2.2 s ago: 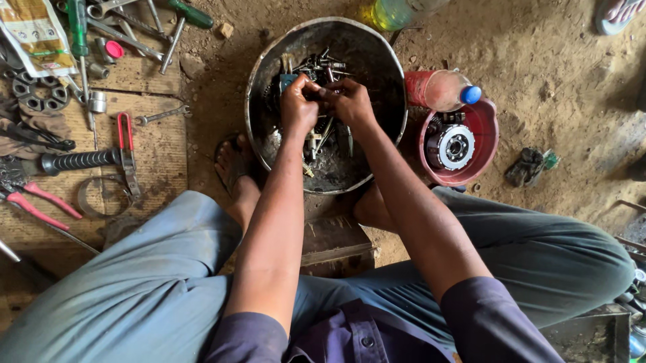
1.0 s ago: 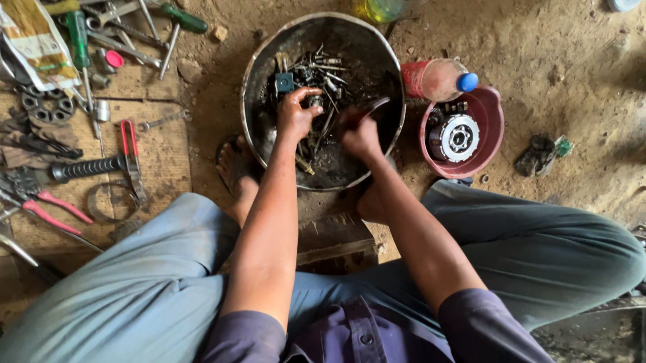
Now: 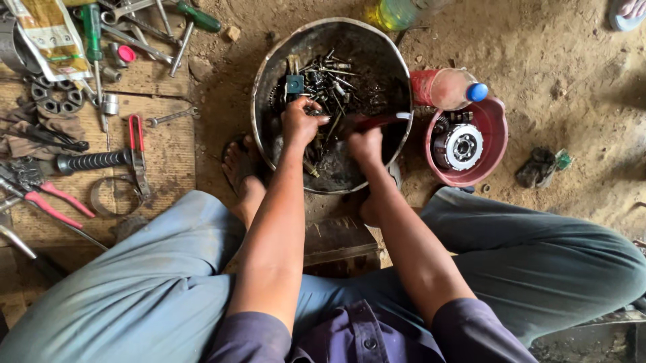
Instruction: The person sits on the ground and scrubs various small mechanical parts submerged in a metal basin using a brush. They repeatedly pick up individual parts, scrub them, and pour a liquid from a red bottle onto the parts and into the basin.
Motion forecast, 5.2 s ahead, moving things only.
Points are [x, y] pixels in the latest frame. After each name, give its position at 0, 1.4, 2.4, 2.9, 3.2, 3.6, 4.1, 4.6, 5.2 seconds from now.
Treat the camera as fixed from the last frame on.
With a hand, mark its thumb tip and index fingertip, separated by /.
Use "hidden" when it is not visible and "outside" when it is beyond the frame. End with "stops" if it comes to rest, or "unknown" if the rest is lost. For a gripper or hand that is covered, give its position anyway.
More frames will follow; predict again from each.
red-handled paintbrush: [371, 122] [348, 110] [345, 110] [355, 109] [335, 112] [362, 109] [338, 117] [349, 99] [349, 99]
small round metal gear part: [313, 111] [305, 105] [305, 108] [309, 113] [306, 109] [305, 106] [305, 111] [303, 98] [298, 104]
left hand: [328, 118]/[317, 107] [315, 109]/[310, 92] [315, 117]/[309, 100] [311, 121]/[312, 105] [310, 116]/[310, 102] [294, 102]/[306, 91] [299, 102]/[310, 93] [317, 104]/[311, 95] [307, 99]/[302, 108]
right hand: [343, 131]/[347, 120] [332, 114]/[331, 105] [336, 114]/[338, 112] [331, 106]/[339, 105] [332, 112]/[330, 110] [331, 115]/[330, 110] [317, 124]/[318, 109] [352, 116]/[363, 107] [341, 123]/[363, 101]

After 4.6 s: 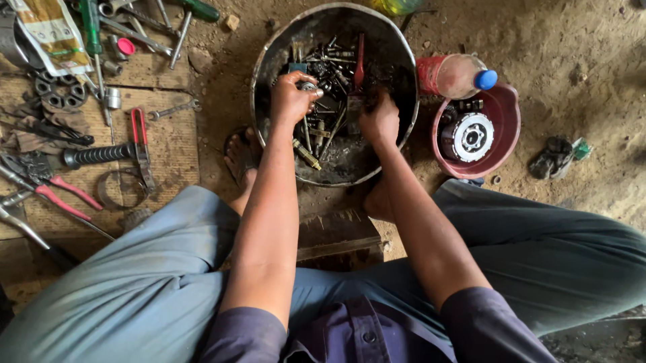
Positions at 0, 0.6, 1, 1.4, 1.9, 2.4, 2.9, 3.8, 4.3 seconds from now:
red-labelled plastic bottle with blue cap: [451, 76] [451, 76] [451, 76] [451, 76] [451, 76] [470, 87] [495, 97] [493, 84] [491, 81]
small round metal gear part: [307, 88] [302, 94] [316, 94] [321, 90] [325, 93] [333, 83] [335, 83] [338, 76] [339, 78]
left hand: [321, 93]/[315, 84] [311, 88]/[307, 97] [325, 101]/[326, 82] [330, 99]/[323, 79] [333, 105]/[322, 89] [341, 99]/[336, 74] [351, 90]/[332, 86] [351, 83]/[335, 77] [352, 83]/[335, 82]
right hand: [358, 105]/[370, 95] [348, 113]/[370, 88] [349, 106]/[358, 92] [363, 80]/[352, 85] [390, 74]/[409, 57] [450, 86]/[461, 82] [461, 89]/[471, 75] [433, 84]/[467, 65] [433, 83]/[468, 65]

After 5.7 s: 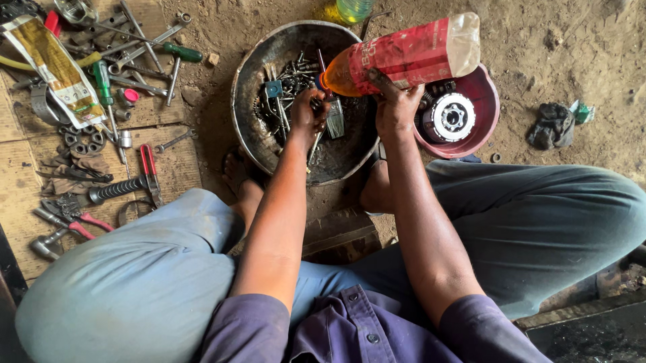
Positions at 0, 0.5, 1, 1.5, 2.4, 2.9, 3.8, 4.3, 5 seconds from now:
red-labelled plastic bottle with blue cap: [402, 57] [408, 58] [421, 64] [416, 56] [415, 55] [415, 56] [418, 59] [414, 51] [405, 58]
small round metal gear part: [318, 104] [309, 98] [307, 82] [308, 93] [312, 90] [307, 86] [310, 83] [303, 92] [300, 87]
left hand: [319, 94]/[323, 97] [293, 75]/[311, 96] [312, 85]/[307, 69] [318, 97]/[308, 92] [316, 96]/[317, 69] [318, 89]/[313, 76] [319, 86]/[317, 75] [311, 93]/[308, 83] [301, 82]/[303, 73]
right hand: [376, 76]/[401, 56] [382, 73]/[401, 56] [414, 69]/[411, 64] [387, 70]/[417, 55] [385, 69]/[415, 53] [386, 69]/[415, 55] [404, 64]/[403, 57] [442, 42]/[402, 49] [427, 71]/[405, 77]

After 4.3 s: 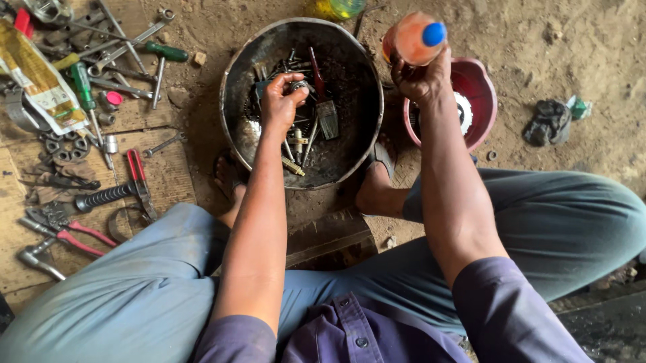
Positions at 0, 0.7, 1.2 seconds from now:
left hand: [305, 90]/[302, 78] [293, 79]/[295, 69] [309, 89]/[302, 72]
right hand: [446, 28]/[402, 37] [430, 60]/[407, 66] [305, 115]/[311, 76]

